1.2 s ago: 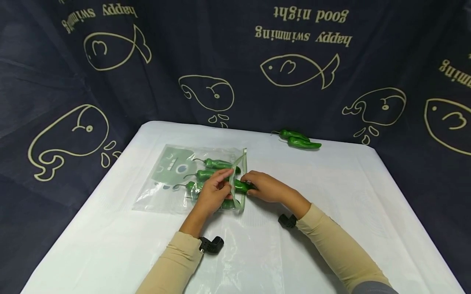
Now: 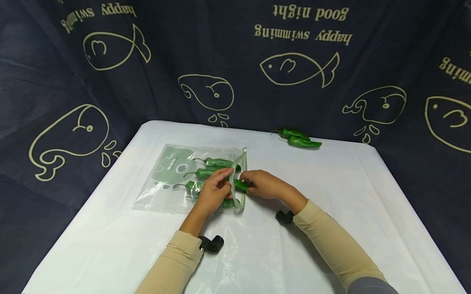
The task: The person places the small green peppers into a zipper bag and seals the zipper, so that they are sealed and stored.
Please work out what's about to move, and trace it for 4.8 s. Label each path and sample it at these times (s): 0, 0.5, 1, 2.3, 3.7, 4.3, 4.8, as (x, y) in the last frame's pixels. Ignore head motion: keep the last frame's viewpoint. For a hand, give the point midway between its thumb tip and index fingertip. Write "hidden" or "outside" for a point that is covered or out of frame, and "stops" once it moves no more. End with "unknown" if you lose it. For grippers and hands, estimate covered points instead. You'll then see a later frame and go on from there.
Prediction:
small green pepper: (233, 184) (228, 183) (224, 182) (220, 181) (213, 177) stops
right hand: (244, 188) (242, 188) (239, 186) (239, 191) (240, 187) (260, 166) (281, 153)

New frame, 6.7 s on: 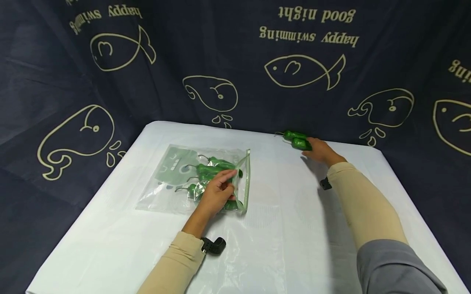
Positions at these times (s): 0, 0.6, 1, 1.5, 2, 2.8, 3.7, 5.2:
small green pepper: (306, 145) (305, 148) (303, 151) (301, 152) (296, 151) (288, 154) (279, 171) (253, 190)
right hand: (307, 146) (305, 147) (303, 150) (301, 151) (297, 151) (290, 155) (281, 174) (252, 192)

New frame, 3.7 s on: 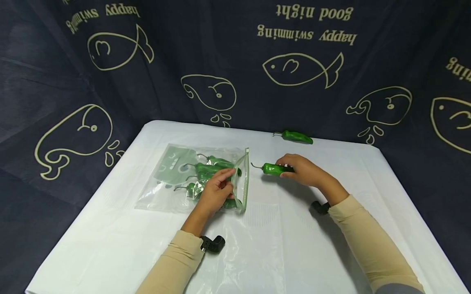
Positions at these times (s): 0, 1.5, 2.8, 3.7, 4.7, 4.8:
small green pepper: (277, 170) (251, 189) (248, 191) (243, 191) stops
right hand: (279, 172) (251, 190) (251, 189) (250, 192) stops

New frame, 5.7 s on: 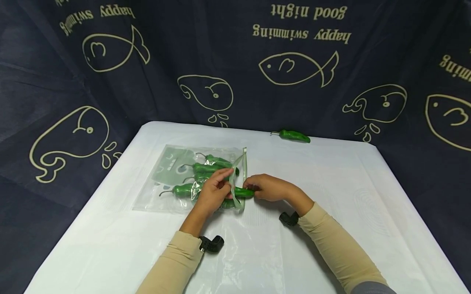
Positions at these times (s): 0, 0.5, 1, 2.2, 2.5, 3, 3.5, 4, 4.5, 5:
small green pepper: (235, 193) (235, 193) (232, 193) (227, 193) (226, 193) (224, 192) (220, 192) (218, 192) hidden hidden
right hand: (250, 193) (250, 193) (248, 194) (241, 190) (243, 191) (240, 191) (238, 189) (238, 188) (241, 187) (261, 171)

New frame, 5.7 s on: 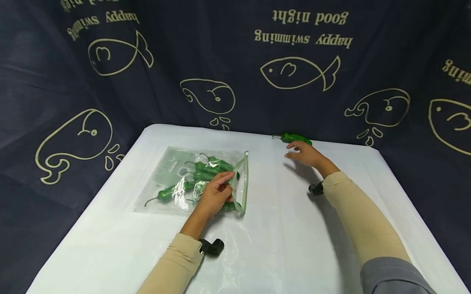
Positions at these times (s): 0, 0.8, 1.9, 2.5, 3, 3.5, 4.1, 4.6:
small green pepper: (296, 139) (295, 139) (293, 142) (291, 145) (287, 148) (282, 155) (275, 166) (273, 177)
right hand: (287, 151) (294, 140) (293, 141) (291, 144) (287, 148) (282, 156) (276, 168) (274, 179)

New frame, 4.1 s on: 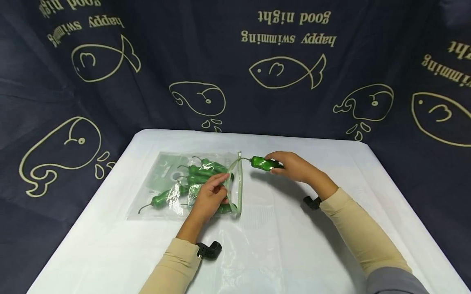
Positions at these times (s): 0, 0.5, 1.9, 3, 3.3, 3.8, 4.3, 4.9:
small green pepper: (266, 165) (265, 176) (246, 192) (239, 190) (239, 189) (235, 188) stops
right hand: (268, 167) (267, 178) (246, 194) (244, 190) stops

